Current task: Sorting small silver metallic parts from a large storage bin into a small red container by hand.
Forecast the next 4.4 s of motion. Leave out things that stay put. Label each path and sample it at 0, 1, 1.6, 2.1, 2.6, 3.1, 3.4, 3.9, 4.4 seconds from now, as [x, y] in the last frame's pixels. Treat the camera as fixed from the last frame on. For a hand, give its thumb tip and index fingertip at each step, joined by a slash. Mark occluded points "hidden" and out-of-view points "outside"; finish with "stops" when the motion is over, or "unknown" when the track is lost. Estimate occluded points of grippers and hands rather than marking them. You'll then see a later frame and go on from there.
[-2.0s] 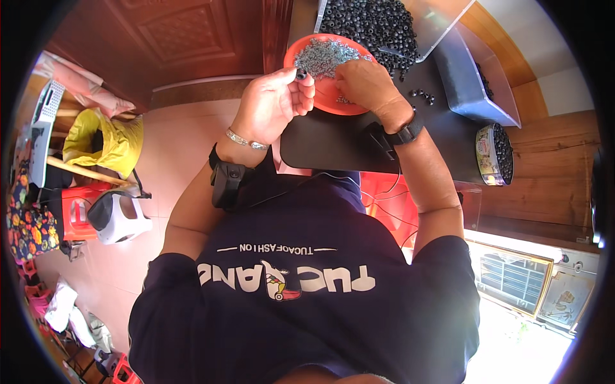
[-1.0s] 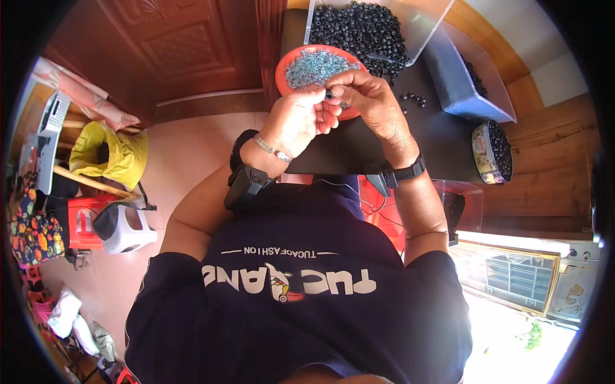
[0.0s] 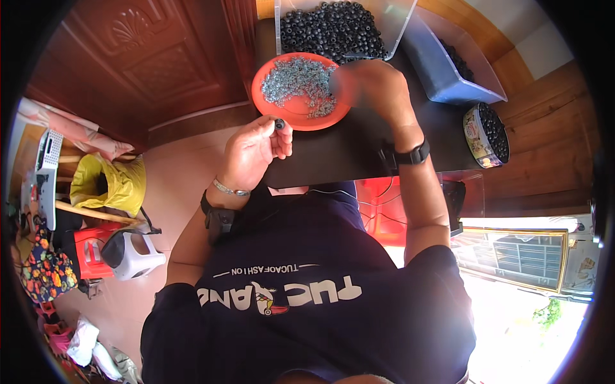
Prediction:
black plastic bead shell: [280, 124] [283, 127] [283, 126] [283, 122] [299, 109] [305, 112] [303, 110] [308, 115] [316, 118]
small silver spring: [280, 124] [283, 127] [283, 126] [283, 122] [299, 109] hidden hidden hidden hidden
left hand: [267, 122]/[284, 131] [272, 124]/[287, 134] [272, 123]/[287, 133] [270, 118]/[288, 130] [285, 108]/[303, 112] [291, 109]/[308, 114] [290, 109]/[305, 110] [296, 111]/[308, 113] [301, 114]/[321, 113]
right hand: [354, 78]/[353, 73] [335, 90]/[337, 88] [336, 84]/[334, 79] [329, 92]/[330, 88] [316, 95]/[307, 89] [315, 106]/[307, 101] [307, 117]/[309, 101] [309, 125]/[313, 107] [322, 121]/[324, 109]

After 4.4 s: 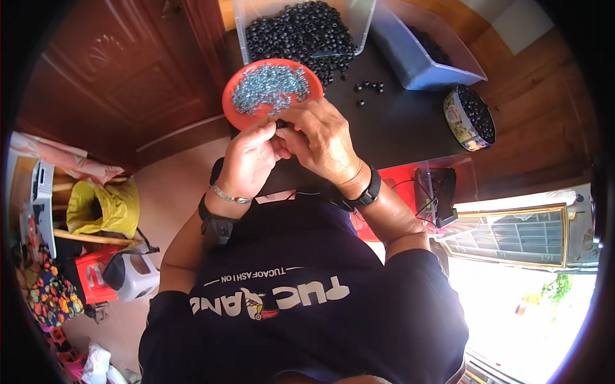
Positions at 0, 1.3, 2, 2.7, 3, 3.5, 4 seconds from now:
black plastic bead shell: hidden [310, 99] [281, 133] [281, 139] [264, 136] [237, 135] [234, 135]
left hand: [266, 122]/[286, 118] [264, 120]/[283, 124] [269, 130]/[282, 131] [268, 136]/[283, 137] [252, 135]/[266, 139] [225, 135]/[238, 138] [225, 136]/[238, 139]
right hand: [288, 126]/[287, 114] [315, 109]/[313, 95] [281, 144]/[278, 125] [276, 150]/[279, 134] [279, 140]/[279, 129] [274, 108]/[274, 103] [281, 96]/[279, 96]

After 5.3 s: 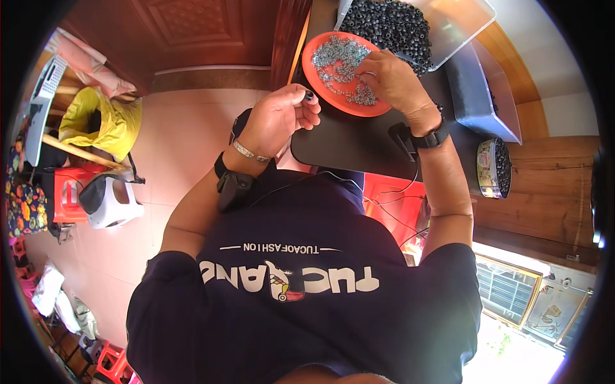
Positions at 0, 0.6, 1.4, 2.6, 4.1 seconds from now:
black plastic bead shell: [308, 95] [325, 92] [349, 87] [333, 100] [351, 91]
small silver spring: hidden hidden [361, 84] [333, 99] [351, 90]
right hand: [368, 77]/[361, 72] [345, 88]/[341, 85] [371, 86]/[370, 79] [411, 82]/[409, 79] [392, 86]/[386, 74]

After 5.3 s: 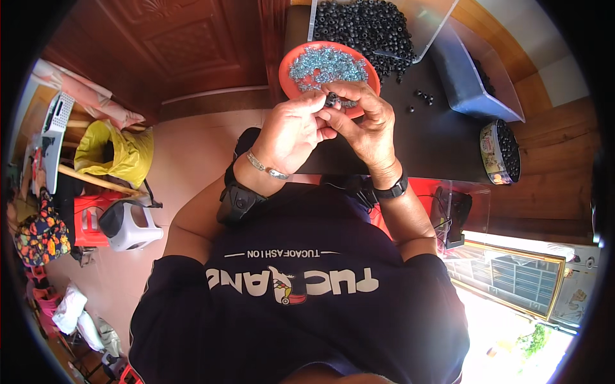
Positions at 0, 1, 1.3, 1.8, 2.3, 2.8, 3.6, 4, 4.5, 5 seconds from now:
black plastic bead shell: hidden hidden hidden hidden hidden hidden hidden hidden [365, 108] [335, 113]
left hand: [316, 93]/[327, 95] [313, 98]/[329, 100] [313, 99]/[329, 100] [317, 99]/[330, 101] [318, 96]/[335, 100] [316, 97]/[335, 101] [302, 100]/[316, 113] [295, 103]/[309, 114] [325, 101]/[343, 110] [323, 105]/[338, 104]
right hand: [322, 116]/[327, 88] [330, 109]/[329, 96] [322, 116]/[329, 98] [324, 119]/[331, 99] [325, 117]/[336, 104] [327, 115]/[338, 103] [418, 69]/[419, 66] [415, 91]/[418, 90] [363, 118]/[367, 102] [329, 125]/[341, 108]

